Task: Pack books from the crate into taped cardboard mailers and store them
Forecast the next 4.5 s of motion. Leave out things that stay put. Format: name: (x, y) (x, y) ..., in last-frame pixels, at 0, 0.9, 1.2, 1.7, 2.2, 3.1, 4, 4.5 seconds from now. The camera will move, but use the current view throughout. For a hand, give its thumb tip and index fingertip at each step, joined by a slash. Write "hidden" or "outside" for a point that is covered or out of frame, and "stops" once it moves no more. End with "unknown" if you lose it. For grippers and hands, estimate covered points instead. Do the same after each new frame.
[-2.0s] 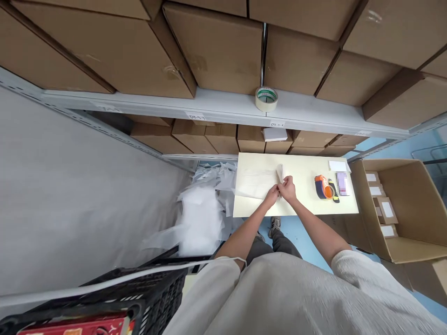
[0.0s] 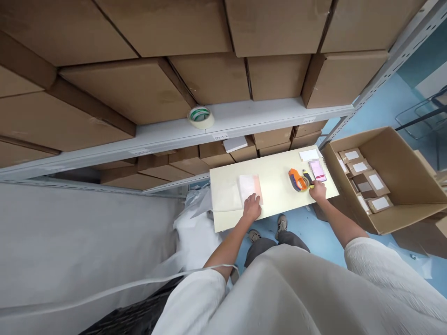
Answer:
black and yellow utility knife: (309, 180) (312, 169) (280, 181) (245, 195) (237, 193) (231, 191) (232, 210) (236, 223)
left hand: (257, 207)/(260, 198) (266, 203)/(267, 196) (254, 201)/(255, 193) (227, 213)/(231, 210) (228, 206)/(233, 200) (237, 204)/(234, 186) (230, 207)/(233, 201) (226, 218)/(231, 209)
right hand: (311, 189)/(311, 184) (311, 176)/(311, 171) (282, 185)/(280, 185) (250, 199)/(250, 198) (241, 198)/(244, 196) (234, 197)/(237, 194) (236, 217)/(240, 215) (239, 229)/(243, 225)

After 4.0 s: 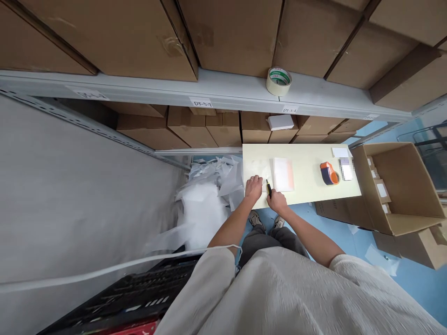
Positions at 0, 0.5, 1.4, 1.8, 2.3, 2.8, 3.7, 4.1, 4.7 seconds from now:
translucent white foam piece: (256, 172) (256, 172) (256, 172) (256, 172) (256, 172) (256, 172) (255, 175) (250, 176) (248, 182)
black and yellow utility knife: (269, 189) (271, 201) (299, 173) (333, 136) (343, 97) (350, 97) stops
left hand: (261, 186)/(263, 180) (257, 196)/(261, 188) (255, 196)/(258, 193) (258, 191)/(258, 190) (262, 190)/(260, 188) (261, 190)/(259, 186) (265, 173)/(262, 162) (261, 174)/(258, 163) (258, 184)/(263, 176)
right hand: (270, 196)/(272, 195) (272, 208)/(274, 206) (297, 176)/(296, 175) (336, 139)/(327, 138) (344, 103)/(343, 97) (317, 132)/(310, 129) (270, 172)/(267, 162) (270, 171)/(267, 162) (267, 173)/(263, 169)

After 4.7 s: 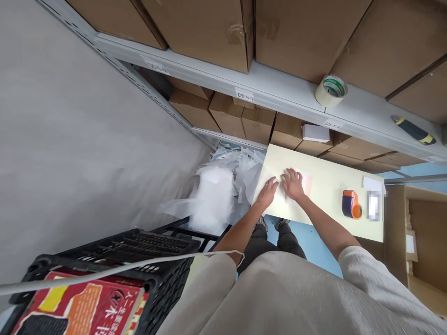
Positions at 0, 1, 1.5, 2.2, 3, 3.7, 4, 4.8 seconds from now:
pink book in white foam wrap: (299, 185) (299, 185) (299, 185) (299, 185) (297, 187) (291, 182) (280, 169) (277, 164)
translucent white foam piece: (263, 184) (230, 193) (234, 196) (246, 183) hidden hidden hidden hidden
left hand: (272, 190)/(279, 183) (223, 206)/(216, 194) (227, 211)/(218, 198) (275, 188)/(279, 181) (285, 187)/(281, 180) (280, 180)/(282, 180) (274, 171)/(274, 164) (268, 177)/(269, 168)
right hand: (284, 182)/(281, 175) (241, 197)/(236, 192) (244, 195)/(240, 192) (288, 189)/(284, 185) (307, 193)/(308, 189) (299, 187)/(298, 185) (288, 175)/(289, 171) (291, 181)/(290, 178)

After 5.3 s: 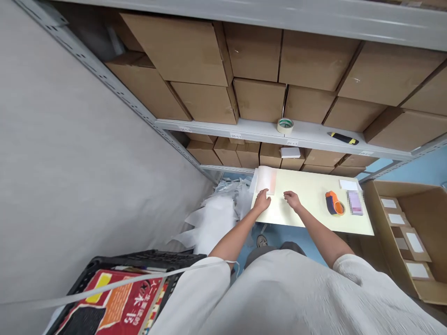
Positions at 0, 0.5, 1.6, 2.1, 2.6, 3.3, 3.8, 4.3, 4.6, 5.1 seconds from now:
left hand: (268, 198)/(269, 190) (269, 217)/(267, 207) outside outside outside outside outside outside unknown
right hand: (285, 196)/(283, 194) (282, 208)/(279, 207) outside outside outside outside outside outside outside outside

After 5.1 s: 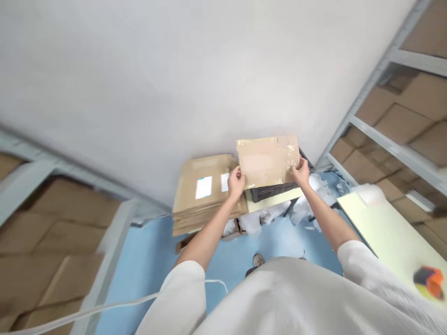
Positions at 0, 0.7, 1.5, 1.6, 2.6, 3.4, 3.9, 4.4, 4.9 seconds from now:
small brown cardboard mailer box: (269, 162) (384, 207) (395, 217) (395, 218) (393, 219) (423, 214) (428, 211) stops
left hand: (243, 175)/(241, 166) (345, 197)/(349, 192) (362, 205)/(365, 205) (363, 206)/(365, 205) (368, 205)/(367, 203) (389, 200)/(390, 201) (399, 201)/(394, 200) (392, 204)/(397, 201) (401, 206)/(402, 201)
right hand: (293, 166)/(298, 159) (396, 230)/(402, 231) (400, 246)/(400, 247) (400, 246)/(401, 247) unknown

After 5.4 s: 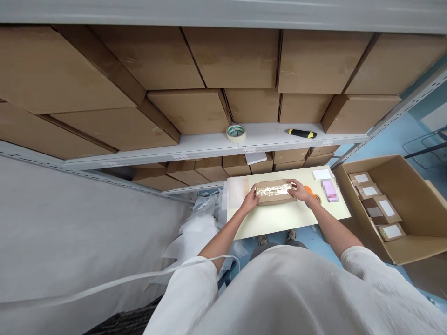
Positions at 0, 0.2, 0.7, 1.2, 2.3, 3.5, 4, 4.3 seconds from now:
orange and blue tape dispenser: (312, 195) (312, 195) (312, 195) (309, 194) (295, 181) (280, 185) stops
left hand: (261, 195)/(256, 184) (262, 195)/(258, 184) (272, 200)/(276, 193) (272, 199)/(276, 192) (271, 198)/(276, 191) (269, 184)/(263, 178) (260, 184)/(252, 179) (252, 189)/(243, 184)
right hand: (289, 190)/(287, 183) (290, 190)/(288, 183) (291, 190)/(289, 183) (308, 201)/(309, 200) (304, 183)/(301, 184) (286, 195)/(284, 183) (289, 194)/(286, 186) (292, 192)/(289, 185)

